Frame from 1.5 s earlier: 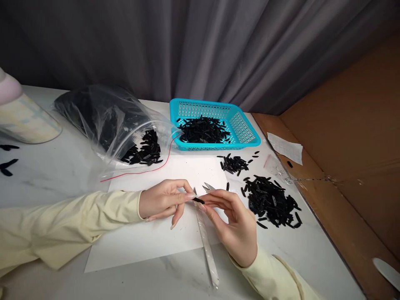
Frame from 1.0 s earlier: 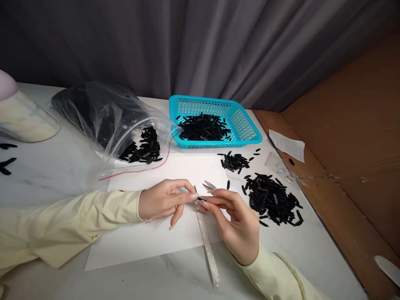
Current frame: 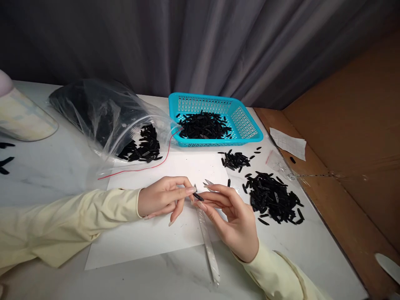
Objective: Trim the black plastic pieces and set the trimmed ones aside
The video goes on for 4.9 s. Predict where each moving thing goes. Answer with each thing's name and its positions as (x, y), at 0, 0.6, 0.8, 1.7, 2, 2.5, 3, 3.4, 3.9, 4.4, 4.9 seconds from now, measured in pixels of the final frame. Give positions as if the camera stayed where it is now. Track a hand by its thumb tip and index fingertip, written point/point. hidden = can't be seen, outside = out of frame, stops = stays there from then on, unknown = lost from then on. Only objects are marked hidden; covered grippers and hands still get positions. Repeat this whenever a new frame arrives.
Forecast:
small black plastic piece: (198, 197) (200, 198) (199, 198) (197, 202) (197, 202) (197, 199) (197, 200) (197, 201) (198, 204) (200, 205) (198, 202)
left hand: (196, 186)/(193, 202) (196, 189)/(195, 204) (196, 186)/(192, 205) (197, 195)/(191, 213) (196, 195)/(190, 213) (194, 189)/(188, 211) (195, 192)/(186, 212) (194, 192)/(186, 213) (197, 191)/(192, 218) (197, 199)/(191, 224) (196, 193)/(200, 221)
right hand: (204, 205)/(208, 190) (207, 202)/(210, 189) (207, 202)/(210, 191) (205, 205)/(201, 206) (205, 205)/(197, 206) (204, 203)/(192, 197) (204, 203)/(194, 200) (203, 203)/(195, 201) (206, 207)/(196, 206) (208, 212)/(204, 196) (202, 205)/(191, 192)

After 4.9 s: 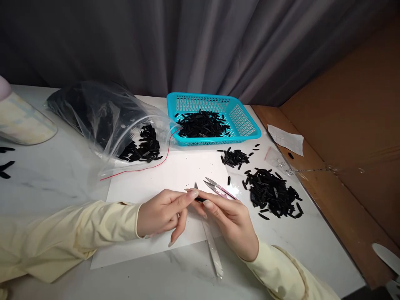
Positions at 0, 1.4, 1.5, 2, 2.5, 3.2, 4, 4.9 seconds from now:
small black plastic piece: (200, 199) (199, 205) (199, 205) (197, 205) (196, 206) (195, 208) hidden hidden
left hand: (197, 191)/(202, 218) (196, 199)/(187, 224) (196, 199)/(187, 224) (196, 199)/(183, 228) (193, 200)/(181, 233) (191, 203)/(180, 235) (179, 163)/(196, 179) unknown
right hand: (204, 202)/(192, 189) (205, 210)/(196, 207) (204, 210)/(195, 208) (203, 209)/(192, 202) (203, 210)/(194, 206) (204, 211)/(200, 211) (210, 139)/(203, 137) (172, 193)/(169, 198)

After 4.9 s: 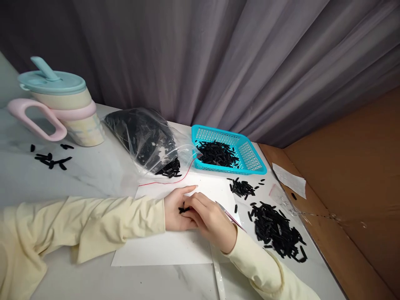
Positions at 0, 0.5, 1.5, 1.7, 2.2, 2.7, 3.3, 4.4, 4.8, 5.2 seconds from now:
small black plastic piece: (184, 210) (227, 217) (214, 221) (213, 221) (211, 225) (218, 228) (212, 231) (212, 228) stops
right hand: (189, 209)/(185, 213) (229, 218)/(226, 218) (218, 226)/(217, 221) (217, 228)/(215, 220) (212, 231)/(209, 214) (213, 230)/(224, 234) (212, 235)/(212, 236) (216, 234)/(215, 229) (216, 230)/(215, 224) (212, 236)/(210, 211)

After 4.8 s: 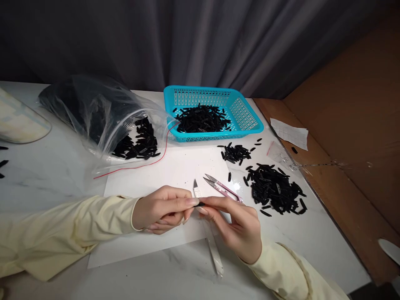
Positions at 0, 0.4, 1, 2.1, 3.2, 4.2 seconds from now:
left hand: (197, 198)/(186, 217) (200, 204)/(192, 223) (193, 203)/(163, 237) (195, 198)/(168, 238) (194, 200)/(190, 240) (186, 166)/(199, 196)
right hand: (204, 208)/(200, 202) (199, 215)/(191, 190) (204, 211)/(192, 202) (206, 211)/(194, 201) (202, 203)/(196, 224) (232, 126)/(226, 134)

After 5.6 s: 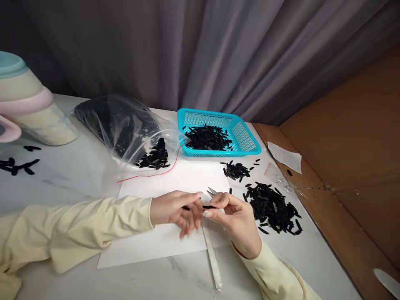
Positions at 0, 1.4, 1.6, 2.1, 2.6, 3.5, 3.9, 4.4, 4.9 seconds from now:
small black plastic piece: (209, 207) (199, 204) (198, 204) (200, 203) (202, 201) (220, 156) hidden hidden hidden
small black plastic piece: (186, 208) (180, 209) (180, 209) (180, 207) (180, 206) (182, 204) (183, 205) (191, 205) (201, 206)
left hand: (205, 193)/(205, 216) (198, 198)/(181, 216) (198, 198)/(183, 215) (196, 197)/(183, 214) (196, 198)/(190, 210) (193, 182)/(206, 199) (186, 173)/(205, 192) (189, 174)/(212, 199) (200, 191)/(194, 212)
right hand: (202, 211)/(220, 216) (205, 205)/(200, 213) (205, 206)/(201, 210) (207, 207)/(202, 205) (207, 207)/(202, 202) (222, 163)/(219, 158) (192, 205)/(184, 205) (193, 211)/(178, 196) (201, 209)/(212, 216)

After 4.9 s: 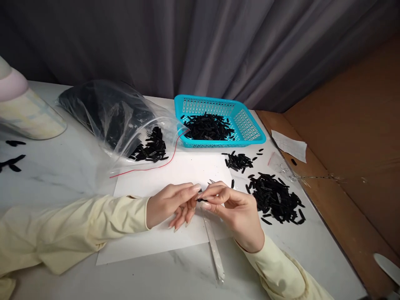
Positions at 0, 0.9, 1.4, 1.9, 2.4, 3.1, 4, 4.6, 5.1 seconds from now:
small black plastic piece: (202, 200) (197, 196) (196, 198) (198, 197) (198, 196) (198, 196) (203, 194) (202, 187) hidden
left hand: (201, 185)/(195, 206) (198, 189)/(185, 213) (197, 190)/(185, 213) (195, 191)/(189, 211) (195, 190)/(187, 209) (196, 189)/(187, 210) (199, 191)/(195, 201) (199, 186)/(193, 196) (149, 246)/(136, 260)
right hand: (202, 203)/(214, 211) (203, 197)/(200, 199) (203, 198)/(198, 200) (204, 199)/(199, 197) (208, 198)/(201, 199) (209, 194)/(202, 197) (213, 188)/(205, 192) (211, 185)/(207, 187) (255, 107)/(246, 114)

